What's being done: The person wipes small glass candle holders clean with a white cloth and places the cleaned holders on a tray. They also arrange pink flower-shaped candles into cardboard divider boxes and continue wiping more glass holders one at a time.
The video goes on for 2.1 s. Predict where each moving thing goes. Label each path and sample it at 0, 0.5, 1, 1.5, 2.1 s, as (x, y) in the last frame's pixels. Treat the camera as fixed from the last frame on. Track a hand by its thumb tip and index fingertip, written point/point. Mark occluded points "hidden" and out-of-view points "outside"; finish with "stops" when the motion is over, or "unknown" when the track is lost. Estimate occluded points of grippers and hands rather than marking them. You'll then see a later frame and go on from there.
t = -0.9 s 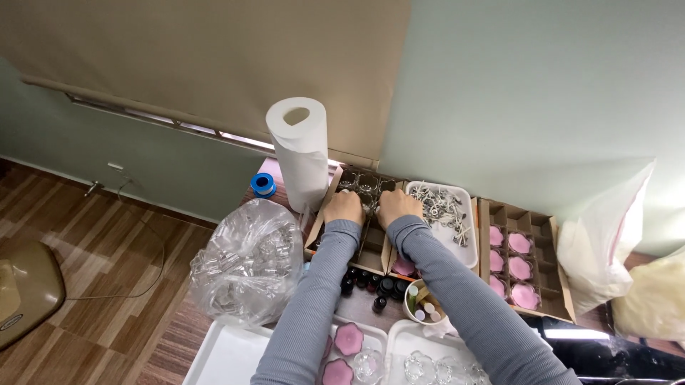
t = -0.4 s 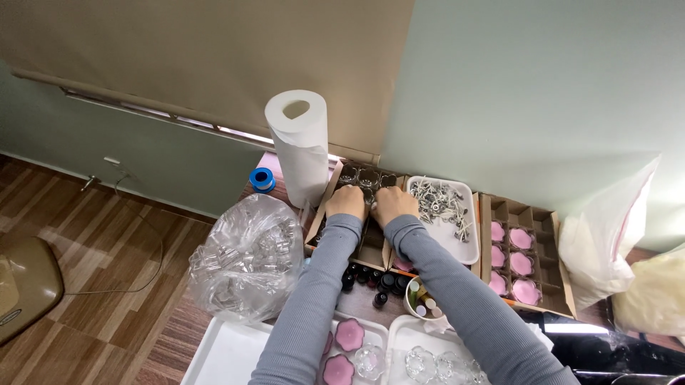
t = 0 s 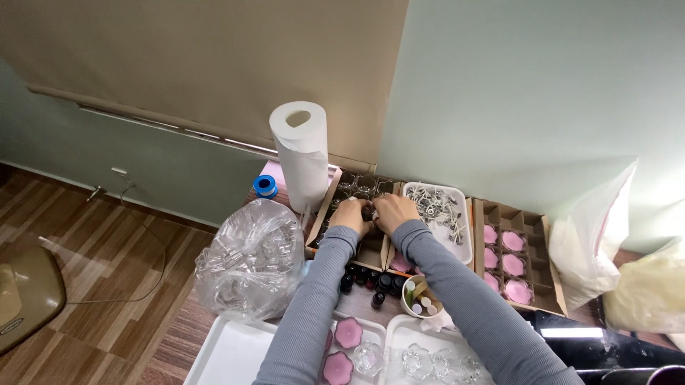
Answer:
small clear glass candle holder: (367, 211) (370, 210) (371, 209) (369, 212) (429, 362)
left hand: (371, 224)/(370, 205) (371, 224)/(370, 209) (365, 221)/(368, 208) (380, 222)/(368, 197) (428, 382)/(413, 330)
right hand: (379, 215)/(381, 209) (381, 204)/(383, 203) (388, 208)/(384, 206) (377, 222)/(376, 216) (445, 335)/(476, 336)

